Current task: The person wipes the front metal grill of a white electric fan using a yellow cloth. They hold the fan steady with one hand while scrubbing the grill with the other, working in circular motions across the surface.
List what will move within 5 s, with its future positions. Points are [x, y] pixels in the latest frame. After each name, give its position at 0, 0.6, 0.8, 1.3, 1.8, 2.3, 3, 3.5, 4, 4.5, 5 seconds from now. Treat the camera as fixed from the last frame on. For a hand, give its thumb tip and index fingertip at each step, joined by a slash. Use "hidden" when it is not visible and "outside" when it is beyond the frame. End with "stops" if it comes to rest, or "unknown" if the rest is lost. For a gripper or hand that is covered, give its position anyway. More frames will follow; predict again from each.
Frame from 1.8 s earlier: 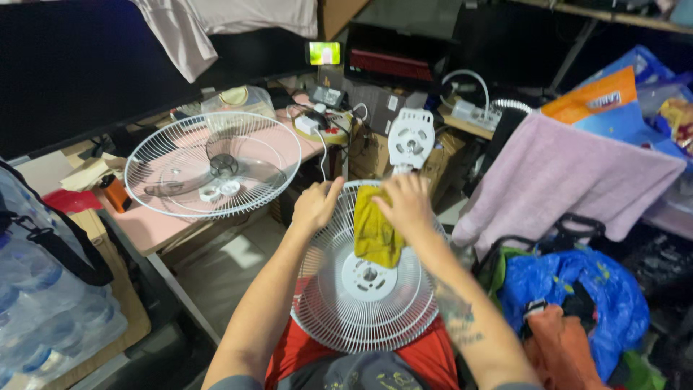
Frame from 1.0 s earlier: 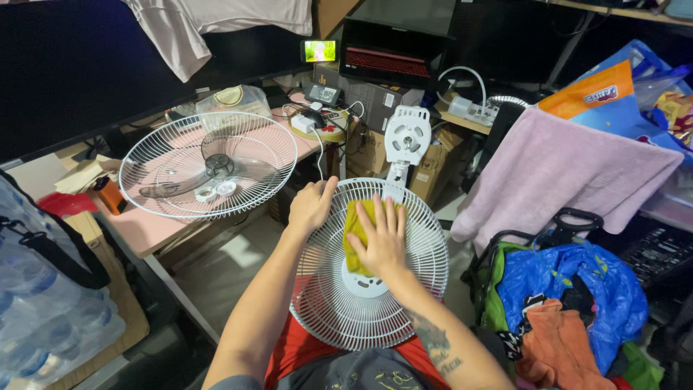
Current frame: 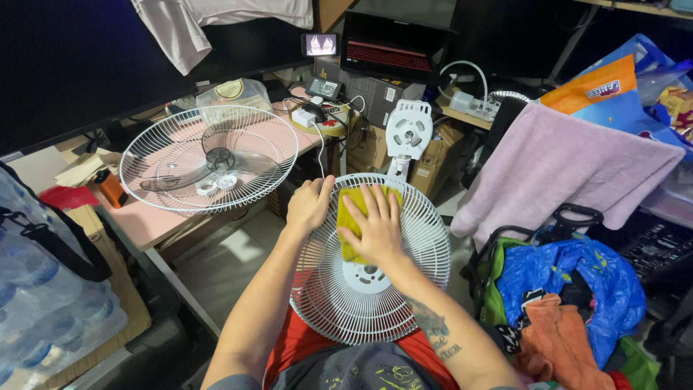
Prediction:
yellow cloth: [364, 222] [357, 218] [360, 235] [359, 199] [363, 239] [363, 195] [363, 225] [356, 206] [357, 229] [355, 206] [361, 231]
left hand: [330, 179]/[327, 185] [325, 182]/[323, 190] [327, 181]/[324, 188] [317, 187]/[313, 189] [306, 200]/[303, 202] [304, 205]/[297, 207] [348, 168]/[340, 184] [337, 177]/[335, 182] [325, 176]/[322, 188] [319, 185]/[317, 189] [314, 185]/[312, 190]
right hand: [339, 229]/[346, 196] [330, 226]/[336, 194] [334, 244]/[340, 211] [339, 190]/[350, 166] [340, 249]/[350, 213] [343, 181]/[354, 167] [339, 233]/[349, 201] [342, 198]/[350, 174] [337, 239]/[343, 204] [338, 198]/[350, 173] [346, 239]/[354, 206]

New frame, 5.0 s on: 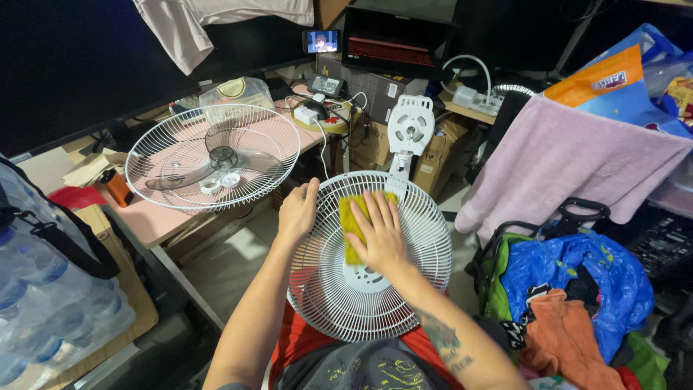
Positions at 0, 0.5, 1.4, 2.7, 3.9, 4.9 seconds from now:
yellow cloth: [363, 226] [368, 201] [371, 201] [368, 202] [359, 221] [360, 227]
left hand: [315, 182]/[314, 187] [310, 188]/[308, 189] [372, 167]/[355, 155] [359, 171]/[348, 174] [334, 182]/[325, 178] [322, 194]/[310, 186]
right hand: [347, 235]/[355, 202] [354, 200]/[367, 169] [358, 197]/[370, 172] [354, 203]/[362, 177] [340, 233]/[345, 201] [341, 237]/[349, 205]

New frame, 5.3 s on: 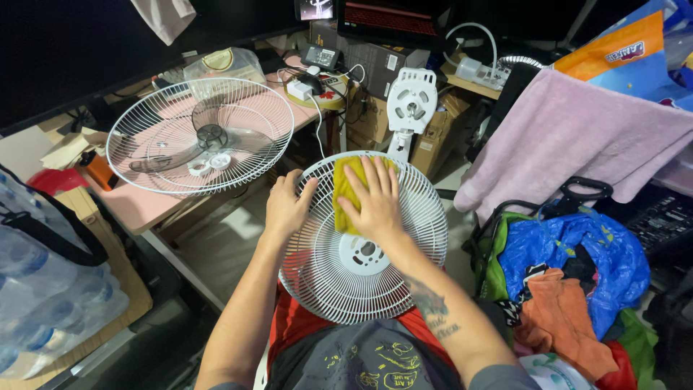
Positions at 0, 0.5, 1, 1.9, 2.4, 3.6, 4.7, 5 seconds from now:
yellow cloth: [360, 193] [360, 199] [387, 187] [407, 188] [371, 254] [374, 196] [380, 178] [382, 178]
white fan grill with slotted hub: [365, 248] [362, 249] [368, 247] [369, 246] [363, 238] [370, 243] [378, 253] [381, 253]
left hand: [314, 182]/[301, 172] [311, 185]/[298, 175] [308, 188]/[296, 178] [310, 189]/[297, 179] [309, 180]/[297, 176] [314, 181]/[302, 173] [361, 194]/[357, 147] [358, 216]/[353, 185]
right hand: [341, 200]/[349, 167] [343, 208]/[350, 175] [382, 185]/[396, 160] [411, 178]/[414, 162] [364, 260]/[361, 236] [368, 192]/[370, 169] [363, 162]/[371, 147] [365, 160]/[374, 144]

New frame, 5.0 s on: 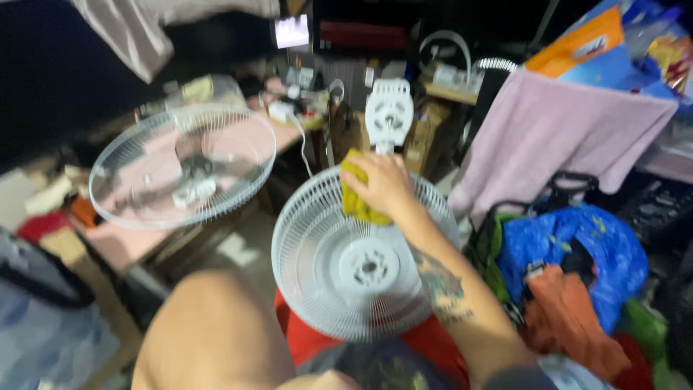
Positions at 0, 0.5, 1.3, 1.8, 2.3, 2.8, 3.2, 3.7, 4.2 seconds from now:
yellow cloth: [363, 191] [364, 188] [364, 189] [362, 192] [359, 194] [356, 251] [359, 241] [381, 255] [339, 269]
white fan grill with slotted hub: [369, 265] [369, 262] [370, 262] [368, 265] [369, 269] [358, 254] [362, 254] [361, 254] [351, 250]
left hand: [335, 231]/[329, 201] [344, 276]/[340, 260] [342, 256]/[337, 235] [362, 220]/[355, 180] [333, 169]/[316, 147] [312, 176]/[309, 174] [315, 178]/[312, 175] [313, 177]/[310, 173] [297, 185]/[288, 181]
right hand: [344, 175]/[352, 157] [345, 175]/[353, 160] [344, 172]/[352, 156] [345, 176]/[353, 160] [343, 184]/[350, 165] [343, 266]/[343, 236] [338, 247]/[349, 213] [364, 259]/[374, 227] [324, 282]/[317, 252]

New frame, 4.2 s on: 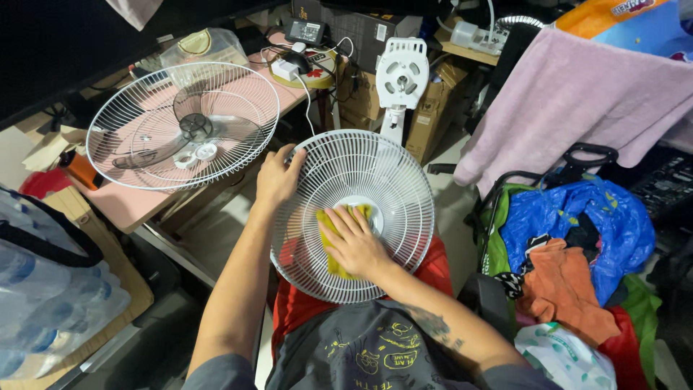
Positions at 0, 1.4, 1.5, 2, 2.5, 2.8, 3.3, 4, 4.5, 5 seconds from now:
yellow cloth: [342, 238] [368, 158] [364, 160] [355, 167] [381, 168] [408, 164] [386, 161] [380, 182] [377, 172] [383, 157]
white fan grill with slotted hub: [355, 220] [368, 230] [366, 232] [364, 239] [362, 232] [361, 229] [351, 205] [364, 230] [359, 223] [378, 221]
left hand: [301, 151]/[292, 146] [284, 203]/[277, 189] [292, 197]/[278, 179] [339, 125]/[336, 139] [318, 134]/[317, 135] [301, 142]/[305, 145] [329, 141]/[325, 140] [338, 154]/[338, 145] [335, 134]/[329, 150] [321, 148]/[320, 165]
right hand: [327, 250]/[321, 220] [352, 134]/[362, 124] [347, 138]/[357, 124] [340, 163]/[348, 135] [377, 157]/[383, 130] [409, 151]/[414, 133] [373, 141]/[372, 128] [361, 150]/[365, 140] [374, 159]/[370, 130] [347, 168]/[345, 139]

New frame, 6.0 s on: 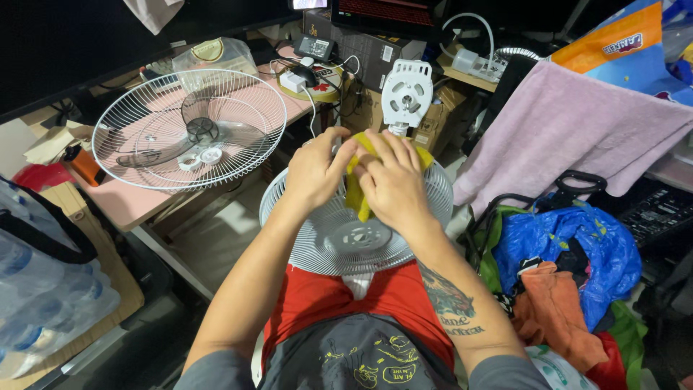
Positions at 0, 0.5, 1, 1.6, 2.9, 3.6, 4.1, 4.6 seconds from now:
yellow cloth: [375, 171] [390, 177] [390, 170] [405, 181] [402, 179] [386, 177] [399, 168] [379, 167]
left hand: [347, 143]/[344, 135] [309, 135]/[324, 149] [321, 146]/[326, 151] [299, 154]/[311, 160] [332, 148]/[330, 149] [326, 152]/[325, 152] [330, 153]/[326, 150] [356, 139]/[348, 132]
right hand: [362, 171]/[360, 148] [397, 161]/[399, 137] [363, 169]/[364, 143] [406, 165]/[411, 143] [401, 166]/[405, 142] [384, 173]/[386, 144] [378, 172]/[388, 142] [360, 172]/[368, 142]

